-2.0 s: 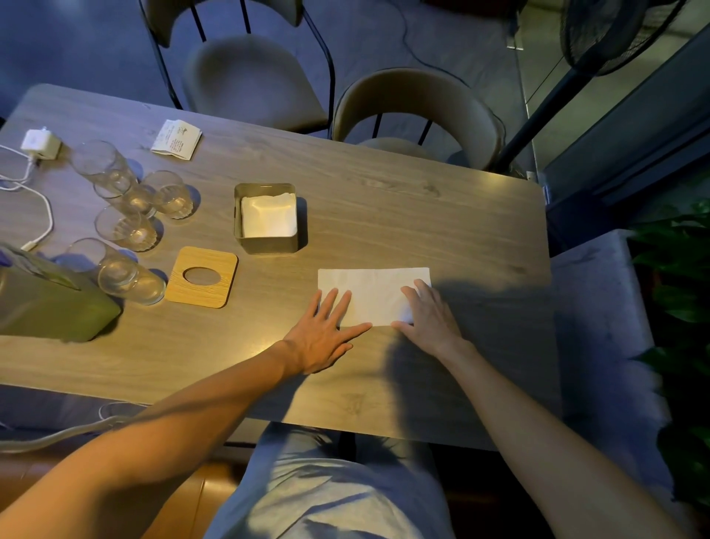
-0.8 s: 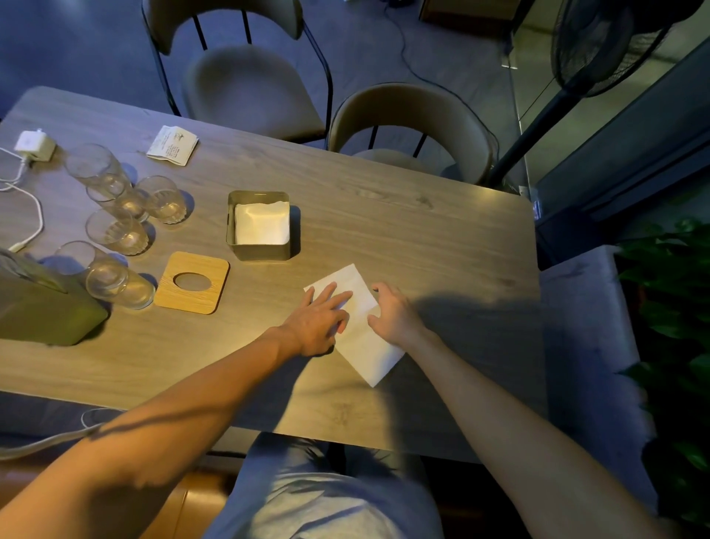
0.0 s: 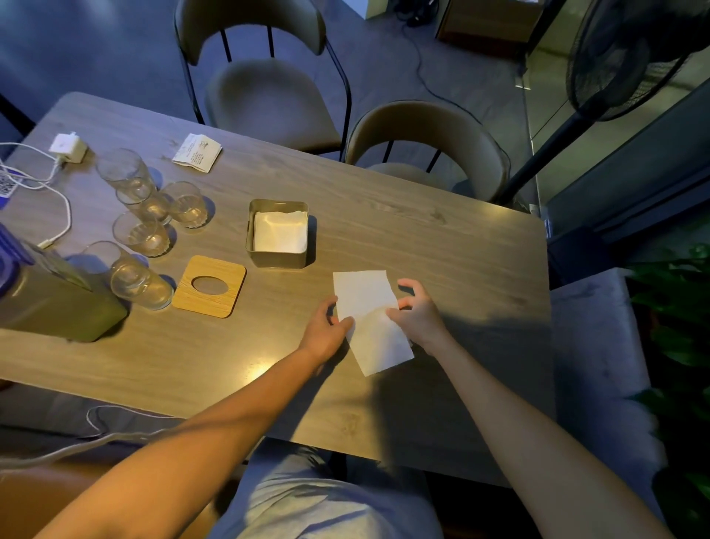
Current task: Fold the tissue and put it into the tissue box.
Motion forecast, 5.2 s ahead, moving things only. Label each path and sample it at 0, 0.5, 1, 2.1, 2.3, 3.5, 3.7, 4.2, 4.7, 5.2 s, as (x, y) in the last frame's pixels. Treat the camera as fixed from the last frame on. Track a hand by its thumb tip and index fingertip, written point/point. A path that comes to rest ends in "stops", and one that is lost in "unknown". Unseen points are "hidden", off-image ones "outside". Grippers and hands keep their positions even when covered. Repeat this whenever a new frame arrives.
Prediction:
white paper tissue: (371, 319) (363, 312) (370, 292) (309, 241) (294, 230) (279, 228) (280, 231) (285, 231) (287, 232) (290, 238)
left hand: (352, 319)/(339, 297) (355, 305)/(359, 279) (354, 279)/(364, 262) (273, 209)/(285, 217) (258, 201)/(269, 211) (268, 226)/(257, 207) (271, 232)/(264, 222) (275, 252)/(267, 220) (274, 253)/(268, 217) (265, 252)/(263, 227)
right hand: (388, 309)/(400, 282) (381, 318)/(381, 294) (375, 288)/(372, 290) (332, 223)/(328, 227) (312, 229)/(308, 232) (297, 229)/(307, 233) (298, 231)/(304, 228) (300, 234)/(295, 217) (298, 245)/(305, 216) (305, 247)/(308, 231)

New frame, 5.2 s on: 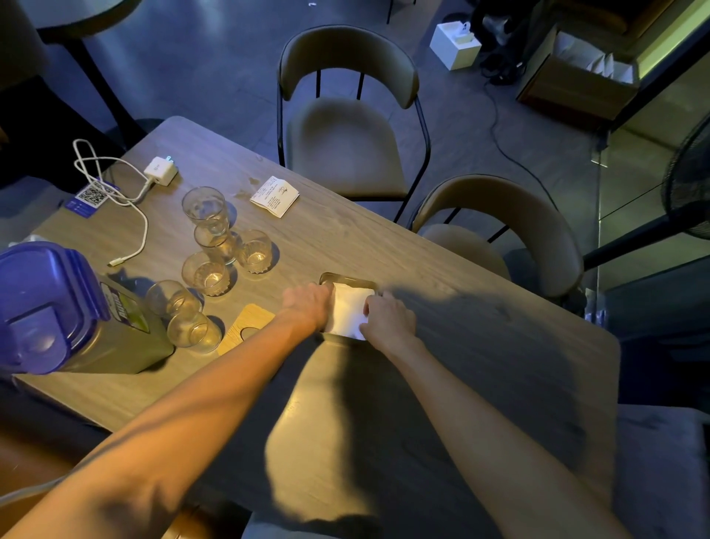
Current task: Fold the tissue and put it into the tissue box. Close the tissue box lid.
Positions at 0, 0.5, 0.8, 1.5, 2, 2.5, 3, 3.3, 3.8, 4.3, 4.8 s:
wooden lid with oval slot: (248, 332) (248, 332) (248, 332) (268, 330) (260, 338) (272, 341) (349, 302) (358, 305) (357, 302) (357, 307) (361, 310)
square grey-green tissue box: (348, 309) (348, 309) (347, 311) (349, 317) (349, 317) (349, 317) (349, 317) (349, 317) (349, 317) (354, 322) (357, 326)
left hand: (319, 318)/(323, 289) (319, 321)/(326, 281) (331, 311)/(334, 279) (278, 351)/(257, 318) (276, 372)/(262, 354) (289, 379)/(260, 354) (341, 345)/(339, 302) (348, 342)/(352, 298) (351, 337)/(356, 273) (356, 347)/(352, 303) (360, 351)/(357, 318)
right hand: (362, 323)/(368, 306) (357, 325)/(366, 297) (363, 324)/(368, 300) (296, 342)/(293, 324) (288, 383)/(280, 359) (280, 364)/(280, 343) (351, 308)/(368, 304) (358, 309)/(380, 299) (359, 307)/(388, 290) (362, 309)/(387, 293) (366, 312)/(388, 300)

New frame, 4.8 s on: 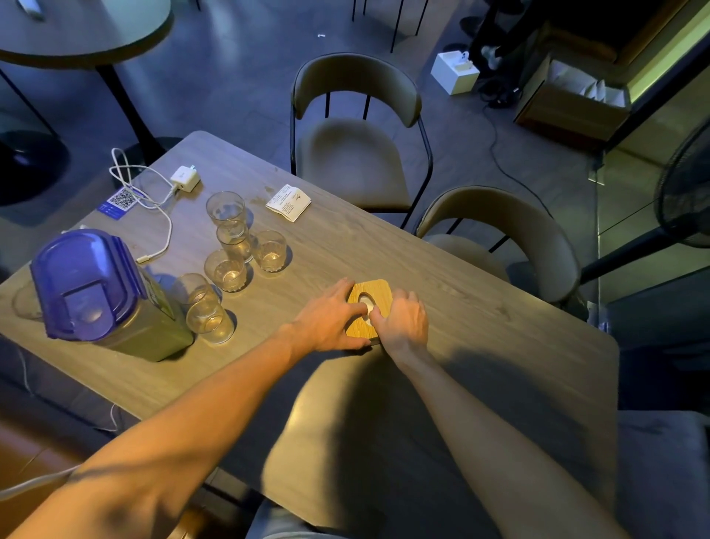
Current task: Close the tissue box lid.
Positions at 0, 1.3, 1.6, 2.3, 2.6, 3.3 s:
white paper tissue: (367, 310) (370, 313) (371, 316) (374, 323) (375, 325) (372, 306)
left hand: (369, 341)/(365, 312) (371, 351)/(366, 308) (373, 351)/(369, 306) (373, 363)/(367, 315) (369, 361)/(368, 322) (346, 327)/(367, 290)

